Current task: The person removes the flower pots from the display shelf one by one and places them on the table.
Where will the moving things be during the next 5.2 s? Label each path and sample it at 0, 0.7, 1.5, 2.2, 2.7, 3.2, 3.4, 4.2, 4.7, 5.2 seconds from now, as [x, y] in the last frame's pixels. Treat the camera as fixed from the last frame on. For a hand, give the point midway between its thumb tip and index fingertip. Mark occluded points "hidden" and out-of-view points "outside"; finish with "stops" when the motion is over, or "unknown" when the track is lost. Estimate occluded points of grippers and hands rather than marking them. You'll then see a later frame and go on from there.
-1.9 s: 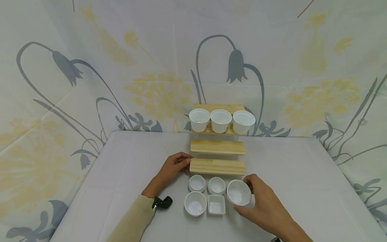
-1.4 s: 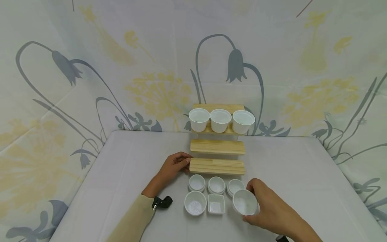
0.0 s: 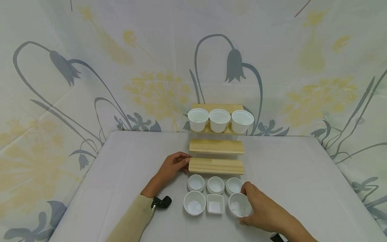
right hand: [241, 208] [240, 193] [255, 158] [257, 148] [253, 137] [250, 127] [248, 123] stops

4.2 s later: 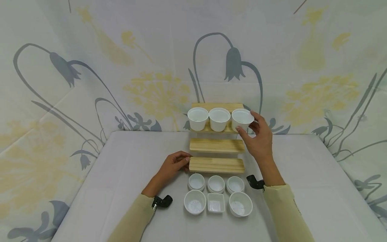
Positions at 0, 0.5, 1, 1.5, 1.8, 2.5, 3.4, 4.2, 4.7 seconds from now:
white plastic flower pot: [242, 120] [243, 121] [244, 121] [245, 124] [245, 126] [246, 133] [244, 142] [247, 150] [251, 157]
right hand: [246, 120] [246, 121] [248, 122] [249, 125] [249, 127] [250, 135] [247, 144] [251, 152] [255, 158]

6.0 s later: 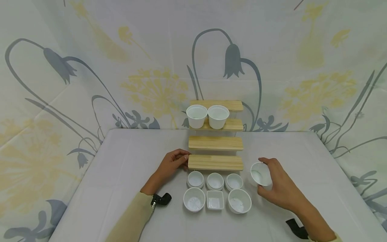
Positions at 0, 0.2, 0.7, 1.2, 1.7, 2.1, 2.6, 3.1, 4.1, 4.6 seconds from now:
right hand: [260, 173] [259, 175] [256, 176] [254, 177] [253, 173] [254, 166] [252, 160] [252, 157] [245, 144] [239, 136]

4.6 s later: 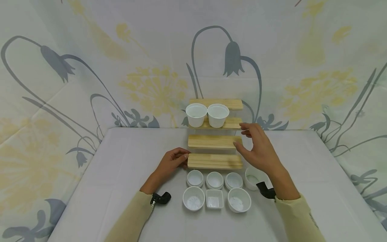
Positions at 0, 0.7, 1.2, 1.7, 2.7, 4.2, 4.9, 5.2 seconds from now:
white plastic flower pot: [218, 115] [218, 115] [218, 115] [218, 115] [218, 116] [226, 123] [227, 131] [227, 133]
right hand: [239, 135] [232, 128] [232, 122] [230, 118] [222, 116] [228, 121] [228, 130] [229, 133]

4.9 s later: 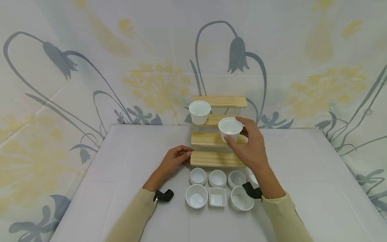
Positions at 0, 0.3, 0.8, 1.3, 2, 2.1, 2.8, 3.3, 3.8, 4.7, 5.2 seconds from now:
white plastic flower pot: [230, 129] [231, 131] [234, 134] [239, 138] [252, 145] [255, 147] [271, 153] [282, 157] [289, 167] [286, 176] [284, 178]
right hand: [232, 128] [233, 131] [236, 133] [241, 138] [252, 143] [254, 144] [269, 151] [279, 154] [287, 163] [283, 176] [281, 179]

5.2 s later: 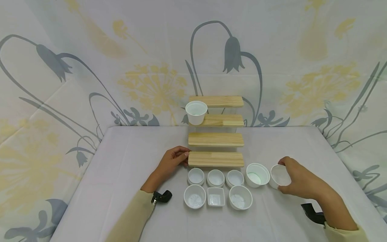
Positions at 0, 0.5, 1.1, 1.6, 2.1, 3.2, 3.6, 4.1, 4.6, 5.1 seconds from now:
right hand: [278, 177] [278, 176] [276, 166] [265, 156] [259, 153] [244, 138] [236, 132] [226, 125] [215, 118] [205, 114]

